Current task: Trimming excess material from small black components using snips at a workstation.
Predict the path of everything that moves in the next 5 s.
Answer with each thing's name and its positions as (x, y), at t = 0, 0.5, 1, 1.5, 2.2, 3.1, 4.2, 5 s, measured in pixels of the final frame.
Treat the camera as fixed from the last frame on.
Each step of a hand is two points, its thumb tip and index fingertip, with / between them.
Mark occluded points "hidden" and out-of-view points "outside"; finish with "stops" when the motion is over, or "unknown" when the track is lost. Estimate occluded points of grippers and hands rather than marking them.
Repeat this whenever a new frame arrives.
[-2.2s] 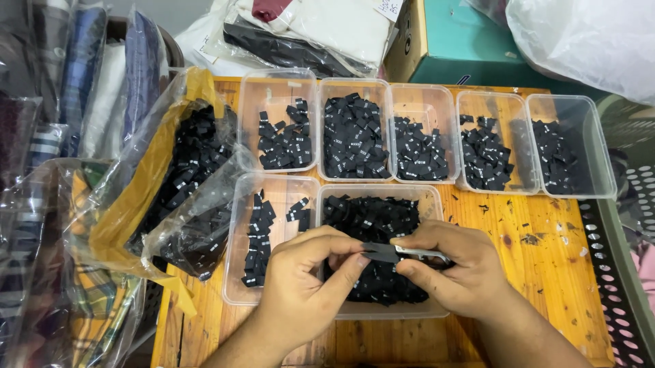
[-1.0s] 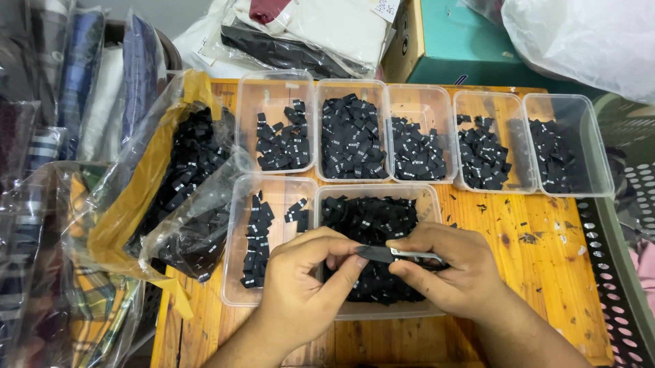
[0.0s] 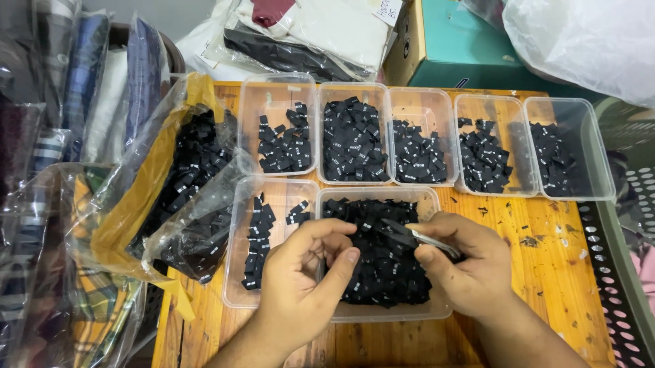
metal thread snips with black blades: (418, 237) (434, 237) (427, 246) (409, 262) (400, 253) (390, 260) stops
small black fabric label: (359, 238) (363, 250) (383, 262) (381, 266) (358, 242) stops
left hand: (353, 251)/(352, 229) (351, 254)/(370, 242) (373, 272)/(388, 249) (379, 272)/(386, 261) (349, 248)/(335, 244) (347, 252)/(352, 235) (354, 260)/(350, 246) (351, 259)/(351, 249)
right hand: (421, 252)/(414, 234) (422, 258)/(413, 224) (408, 254)/(409, 254) (392, 277)/(397, 272) (400, 267)/(378, 248) (389, 276)/(382, 250) stops

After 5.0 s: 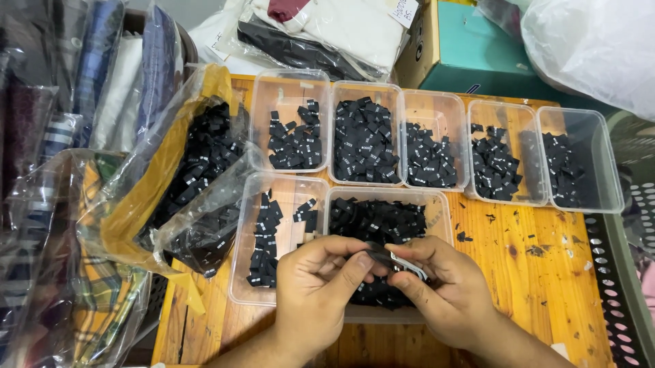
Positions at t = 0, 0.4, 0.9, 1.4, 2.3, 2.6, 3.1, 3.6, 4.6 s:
metal thread snips with black blades: (400, 262) (400, 262) (402, 263) (402, 262) (435, 254) (460, 254) (489, 189) (447, 237) (403, 264)
small black fabric label: (374, 248) (374, 249) (375, 252) (376, 252) (398, 270) (416, 244) hidden hidden hidden
left hand: (366, 260)/(367, 250) (365, 258)/(368, 251) (365, 258)/(368, 251) (366, 261)/(367, 254) (400, 276)/(398, 262) (399, 274)/(395, 251) (373, 261)/(375, 247) (342, 244)/(344, 238) (348, 246)/(353, 241)
right hand: (399, 280)/(395, 250) (398, 278)/(395, 249) (399, 278)/(396, 255) (401, 280)/(397, 250) (411, 267)/(406, 262) (425, 245)/(422, 245) (466, 185)/(465, 185) (424, 245)/(441, 241) (401, 276)/(402, 262)

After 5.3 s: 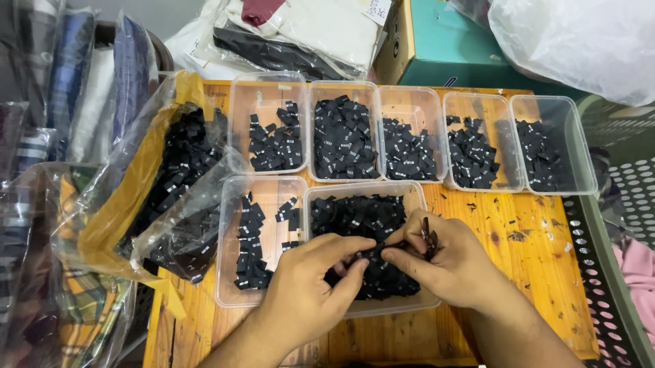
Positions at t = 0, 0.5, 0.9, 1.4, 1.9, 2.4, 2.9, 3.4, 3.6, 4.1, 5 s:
metal thread snips with black blades: (429, 238) (437, 240) (445, 237) (439, 240) (434, 243) (450, 240) (448, 234) (416, 242) (400, 244) (404, 253) (402, 255)
small black fabric label: (376, 251) (372, 252) (374, 253) (370, 254) (371, 255) (377, 259) (376, 254) (358, 245) (358, 245) (347, 240) (348, 241)
left hand: (364, 263)/(373, 243) (361, 262)/(369, 242) (357, 261)/(368, 241) (359, 263)/(371, 241) (355, 262)/(370, 240) (356, 261)/(370, 260) (365, 265)/(367, 265) (352, 254)/(351, 254) (352, 254)/(351, 251) (343, 250)/(342, 250) (344, 254)/(343, 249)
right hand: (387, 253)/(425, 255) (388, 255)/(426, 255) (395, 251)/(433, 251) (386, 257)/(427, 255) (389, 258)/(423, 254) (391, 255)/(436, 252) (400, 247)/(430, 248) (436, 232)/(392, 242) (404, 255)/(391, 237) (398, 260)/(394, 250) (397, 260)/(397, 251)

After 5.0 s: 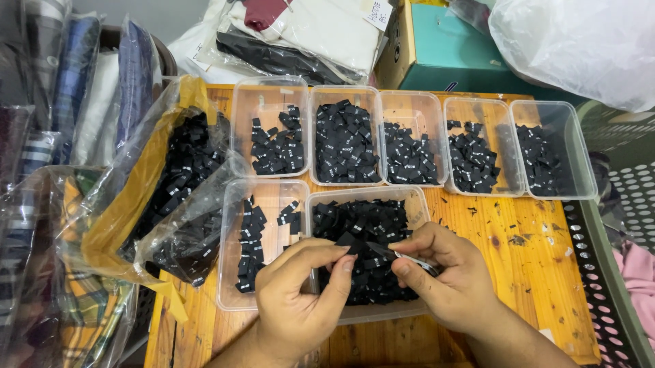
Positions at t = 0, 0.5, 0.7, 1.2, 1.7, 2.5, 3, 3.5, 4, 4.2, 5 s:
metal thread snips with black blades: (403, 259) (403, 258) (403, 258) (403, 258) (403, 258) (421, 259) (444, 221) (425, 266) (398, 291) (415, 260) (386, 252)
small black fabric label: (350, 244) (350, 244) (350, 244) (351, 244) (351, 244) (383, 269) (354, 254) (365, 256) (360, 257) (369, 266) (355, 247)
left hand: (346, 257)/(345, 252) (347, 259)/(347, 253) (347, 259)/(347, 253) (347, 259)/(347, 253) (347, 259)/(347, 253) (379, 278)/(373, 276) (345, 253)/(353, 247) (356, 262)/(363, 269) (358, 263)/(359, 265) (363, 274)/(362, 282) (350, 258)/(348, 247)
right hand: (398, 263)/(398, 255) (397, 265)/(397, 256) (399, 265)/(398, 256) (397, 265)/(397, 256) (397, 266)/(396, 257) (395, 264)/(395, 264) (421, 230)/(424, 241) (399, 258)/(401, 251) (370, 282)/(368, 263) (388, 267)/(384, 255) (398, 256)/(380, 257)

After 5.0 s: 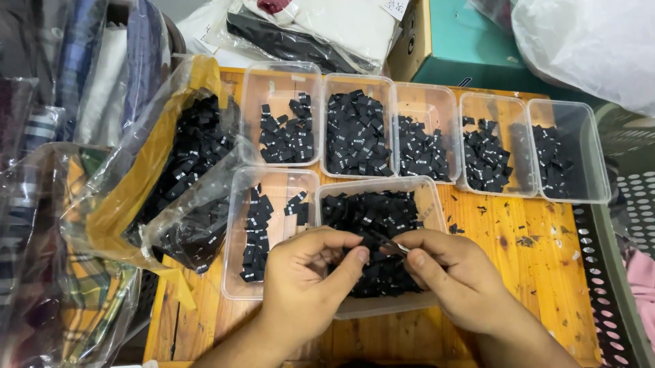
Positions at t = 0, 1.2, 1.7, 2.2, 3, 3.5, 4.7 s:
left hand: (364, 253)/(361, 241) (367, 255)/(367, 248) (366, 253)/(366, 253) (366, 254)/(369, 256) (366, 255)/(368, 255) (368, 256)/(369, 259) (293, 216)/(280, 216)
right hand: (413, 253)/(392, 253) (404, 259)/(385, 255) (403, 260)/(384, 256) (404, 261)/(385, 257) (408, 258)/(387, 256) (400, 264)/(384, 257) (421, 247)/(396, 238)

